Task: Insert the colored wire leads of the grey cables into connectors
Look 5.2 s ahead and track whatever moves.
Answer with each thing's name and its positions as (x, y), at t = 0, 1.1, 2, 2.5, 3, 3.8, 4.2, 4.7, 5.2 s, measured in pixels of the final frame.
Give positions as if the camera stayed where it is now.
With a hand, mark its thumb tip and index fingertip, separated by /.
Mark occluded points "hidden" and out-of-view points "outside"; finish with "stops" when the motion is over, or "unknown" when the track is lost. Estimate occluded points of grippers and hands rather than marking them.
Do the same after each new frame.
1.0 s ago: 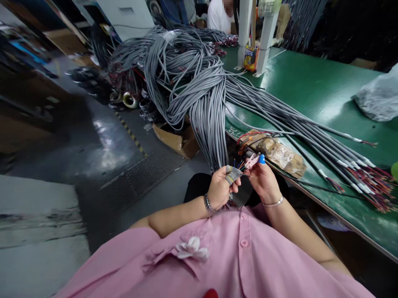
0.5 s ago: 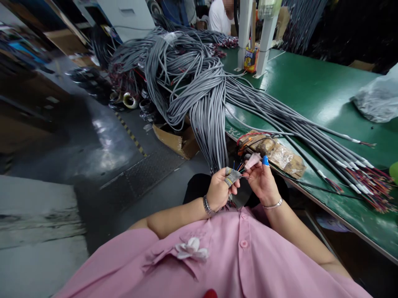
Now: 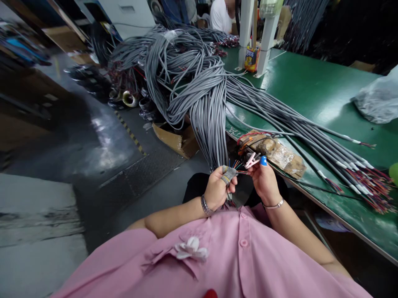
grey cable with colored wire leads: (234, 171) (236, 174) (236, 186) (234, 180) (233, 180) (232, 177) (233, 178) stops
left hand: (234, 170)/(232, 174) (237, 174)/(235, 178) (245, 191)/(240, 193) (239, 179)/(236, 186) (238, 182)/(236, 188) (235, 178)/(234, 183) (235, 179)/(235, 184) (237, 182)/(238, 187) (239, 182)/(237, 187)
right hand: (263, 158)/(253, 163) (265, 158)/(254, 161) (240, 182)/(242, 185) (244, 183)/(243, 181) (238, 178)/(240, 181) (240, 175)/(240, 176) (240, 176)/(243, 180) (243, 173)/(244, 176) (241, 179)/(242, 182)

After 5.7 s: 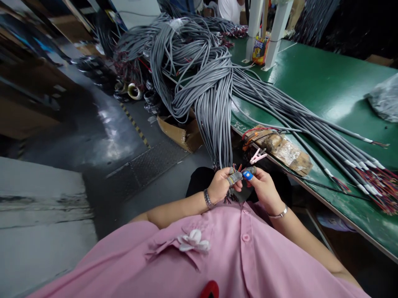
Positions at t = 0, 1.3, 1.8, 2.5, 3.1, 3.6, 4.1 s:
grey cable with colored wire leads: (238, 173) (240, 176) (240, 174) (243, 170) stops
left hand: (242, 175)/(239, 180) (245, 178)/(240, 184) (244, 177)/(240, 182) (248, 172)/(247, 177) (250, 171)/(249, 173) (248, 171)/(246, 176) (249, 168)/(247, 173)
right hand: (245, 173)/(245, 176) (247, 175)/(246, 175) (247, 174)/(248, 177) (271, 155)/(257, 159) (269, 152)/(258, 158) stops

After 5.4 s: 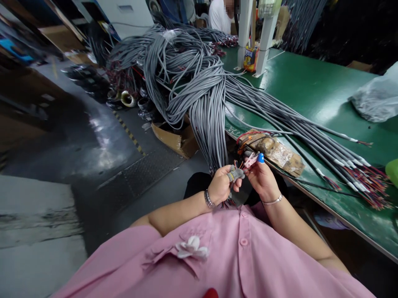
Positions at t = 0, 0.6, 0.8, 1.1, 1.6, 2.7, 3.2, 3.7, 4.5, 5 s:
grey cable with colored wire leads: (237, 171) (235, 170) (237, 170) (238, 170) (235, 171) (236, 171) (234, 168) (238, 170) (232, 175) (234, 179)
left hand: (242, 171)/(241, 176) (238, 170)/(238, 175) (240, 170)/(240, 175) (241, 170)/(240, 175) (237, 172)/(237, 177) (239, 171)/(238, 175) (239, 171)/(234, 174) (242, 176)/(240, 175) (235, 177)/(233, 181) (239, 182)/(235, 186)
right hand: (260, 155)/(252, 159) (262, 156)/(252, 159) (262, 155)/(250, 159) (260, 155)/(251, 157) (260, 156)/(252, 159) (265, 155)/(252, 160) (263, 159)/(252, 164) (260, 155)/(253, 158) (242, 175)/(239, 176) (250, 171)/(252, 173)

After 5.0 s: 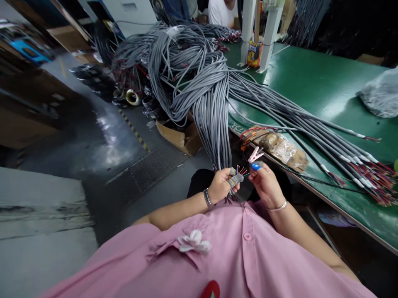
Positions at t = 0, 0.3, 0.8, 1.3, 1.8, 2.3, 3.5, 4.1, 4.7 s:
grey cable with colored wire leads: (238, 174) (238, 174) (238, 173) (237, 173) (238, 174) (240, 174) (237, 173) (236, 172) (233, 167)
left hand: (243, 177)/(239, 181) (242, 175)/(238, 180) (241, 174)/(238, 179) (240, 173)/(237, 180) (241, 174)/(238, 180) (243, 176)/(242, 181) (240, 174)/(239, 179) (240, 173)/(236, 178) (237, 168)/(235, 174)
right hand: (254, 166)/(256, 168) (249, 171)/(247, 171) (245, 172)/(246, 174) (255, 167)/(251, 167) (246, 173)/(249, 167) (249, 171)/(251, 168) (247, 174)/(250, 170) (246, 175)/(249, 170) (255, 169)/(256, 166)

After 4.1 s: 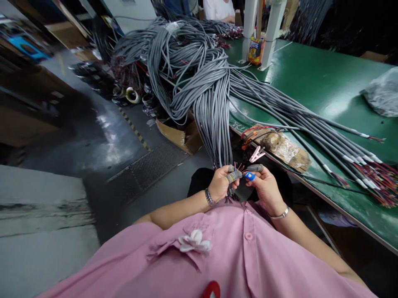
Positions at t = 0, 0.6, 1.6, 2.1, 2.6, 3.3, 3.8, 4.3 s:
grey cable with colored wire leads: (237, 171) (233, 167) (241, 164) (233, 187) (227, 176) (231, 176) stops
left hand: (241, 173)/(237, 178) (238, 168)/(236, 174) (246, 166)/(242, 170) (243, 185)/(243, 177) (225, 172)/(224, 169) (241, 127)/(256, 116) (271, 116)/(287, 103) (275, 124)/(284, 120)
right hand: (247, 175)/(251, 170) (256, 169)/(257, 166) (271, 150)/(256, 157) (273, 166)/(264, 169) (342, 171)/(333, 173) (392, 155)/(376, 160) (395, 154)/(381, 158) outside/(392, 158)

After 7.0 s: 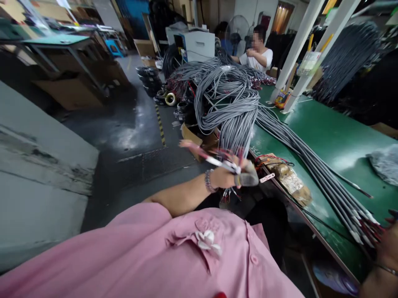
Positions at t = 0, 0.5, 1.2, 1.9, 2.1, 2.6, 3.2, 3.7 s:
small bunch of grey cables: (242, 185) (243, 181) (244, 189) (227, 173) (246, 187) (245, 184) (240, 182) (237, 177)

